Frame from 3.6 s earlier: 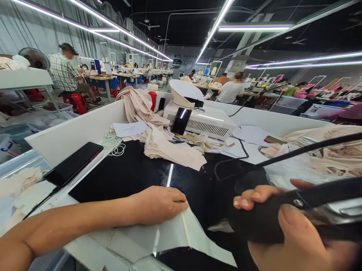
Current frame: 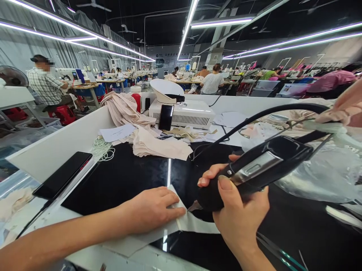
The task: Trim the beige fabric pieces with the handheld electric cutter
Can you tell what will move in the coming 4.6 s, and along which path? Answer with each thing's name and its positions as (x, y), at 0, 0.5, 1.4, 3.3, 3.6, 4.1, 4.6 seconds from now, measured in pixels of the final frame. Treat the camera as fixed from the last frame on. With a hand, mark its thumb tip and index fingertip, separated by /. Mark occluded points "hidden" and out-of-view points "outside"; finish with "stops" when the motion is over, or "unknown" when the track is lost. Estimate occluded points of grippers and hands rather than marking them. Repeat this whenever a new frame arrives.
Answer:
black handheld electric cutter: (255, 170) (276, 177) (272, 176) hidden hidden hidden hidden
single beige fabric piece: (170, 224) (174, 217) (164, 201) (168, 149) (164, 142) (158, 142) (158, 142)
left hand: (173, 210)/(181, 211) (176, 208)/(182, 209) (180, 219)/(182, 223) (171, 127)/(169, 126) (159, 128)/(156, 127) (133, 132)/(130, 128) (126, 131)/(123, 128)
right hand: (214, 166)/(226, 159) (230, 171)/(243, 164) (227, 172)/(240, 164) (182, 155)/(180, 158) (182, 139)/(181, 143) (169, 146)/(169, 148) (164, 155)/(162, 156)

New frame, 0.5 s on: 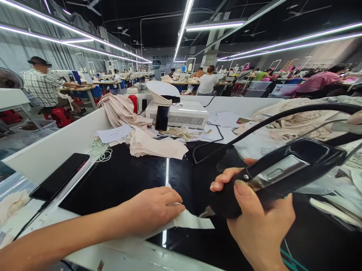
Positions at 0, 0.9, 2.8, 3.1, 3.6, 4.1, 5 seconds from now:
single beige fabric piece: (173, 221) (162, 203) (166, 149) (161, 143) (155, 142) (155, 142) hidden
white paper slip with handwriting: (115, 134) (115, 134) (115, 134) (115, 134) (118, 131) (117, 129) (152, 139)
left hand: (175, 210)/(180, 211) (179, 221)/(181, 226) (169, 127)/(166, 126) (156, 129)/(153, 127) (130, 133)/(127, 129) (123, 132)/(120, 129) (161, 141)/(161, 138)
right hand: (229, 170)/(241, 163) (226, 172)/(239, 163) (180, 155)/(178, 158) (180, 139)/(179, 143) (167, 147)/(167, 148) (162, 155)/(160, 157) (163, 156)/(160, 150)

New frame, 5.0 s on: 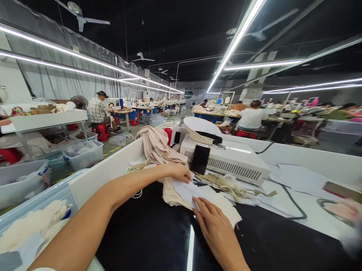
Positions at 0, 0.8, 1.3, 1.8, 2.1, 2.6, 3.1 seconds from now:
pale rubber band: hidden hidden (156, 181) (175, 197) (192, 209) (195, 209) (190, 195)
right hand: (195, 209)/(190, 197) (191, 210)/(190, 195) (189, 206)/(188, 195) (184, 205)/(186, 196) (182, 206)/(185, 198) (180, 204)/(184, 196) (180, 202)/(184, 195)

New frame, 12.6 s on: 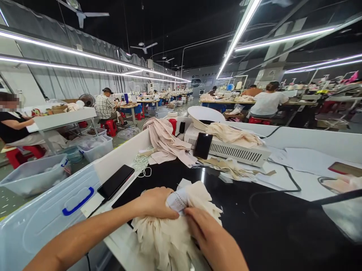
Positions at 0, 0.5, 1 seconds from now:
bundle of cream fabric pieces: (175, 224) (173, 197) (179, 229)
white paper slip with print: (178, 199) (183, 199) (188, 198)
left hand: (179, 219)/(174, 202) (189, 218)/(182, 198) (190, 220)/(182, 205)

